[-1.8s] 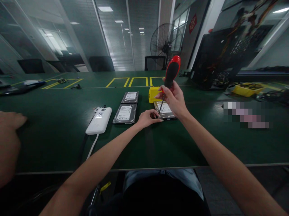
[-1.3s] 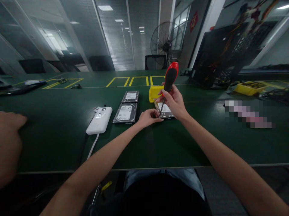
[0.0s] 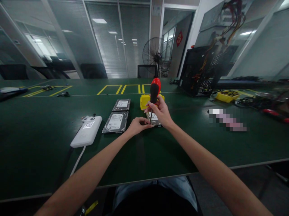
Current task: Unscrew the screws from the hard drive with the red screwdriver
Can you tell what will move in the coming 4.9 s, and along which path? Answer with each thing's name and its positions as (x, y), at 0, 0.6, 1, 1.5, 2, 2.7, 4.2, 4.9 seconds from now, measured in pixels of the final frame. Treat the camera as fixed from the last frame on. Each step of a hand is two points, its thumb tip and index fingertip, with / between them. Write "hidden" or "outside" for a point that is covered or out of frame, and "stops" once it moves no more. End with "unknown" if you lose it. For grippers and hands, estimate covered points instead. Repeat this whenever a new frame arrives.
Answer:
red and black screwdriver: (154, 98) (153, 98) (152, 98) (151, 98) (156, 99) (155, 98) (159, 97) (158, 98)
left hand: (153, 126)/(150, 125) (153, 126)/(149, 127) (153, 128)/(150, 126) (153, 128)/(150, 126) (153, 128)/(150, 126) (153, 128)/(151, 126) (148, 125)/(150, 125) (148, 126)/(151, 125)

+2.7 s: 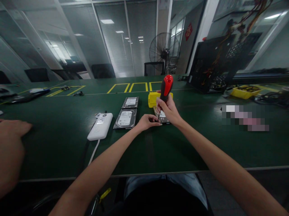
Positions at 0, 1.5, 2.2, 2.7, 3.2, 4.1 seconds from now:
left hand: (162, 125)/(159, 123) (157, 122)/(158, 122) (156, 123)/(160, 122) (157, 124)/(158, 121) (162, 125)/(158, 121) (162, 125)/(158, 122)

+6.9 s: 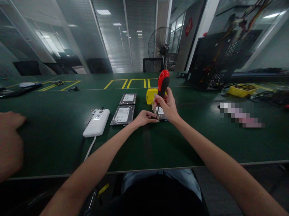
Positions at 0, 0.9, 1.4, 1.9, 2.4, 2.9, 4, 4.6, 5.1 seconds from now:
right hand: (155, 96)/(159, 91) (154, 96)/(153, 94) (153, 97)/(153, 94) (153, 97)/(154, 93) (154, 97)/(154, 93) (154, 97)/(153, 91) (154, 97)/(154, 92) (153, 98)/(157, 92) (154, 98)/(157, 92)

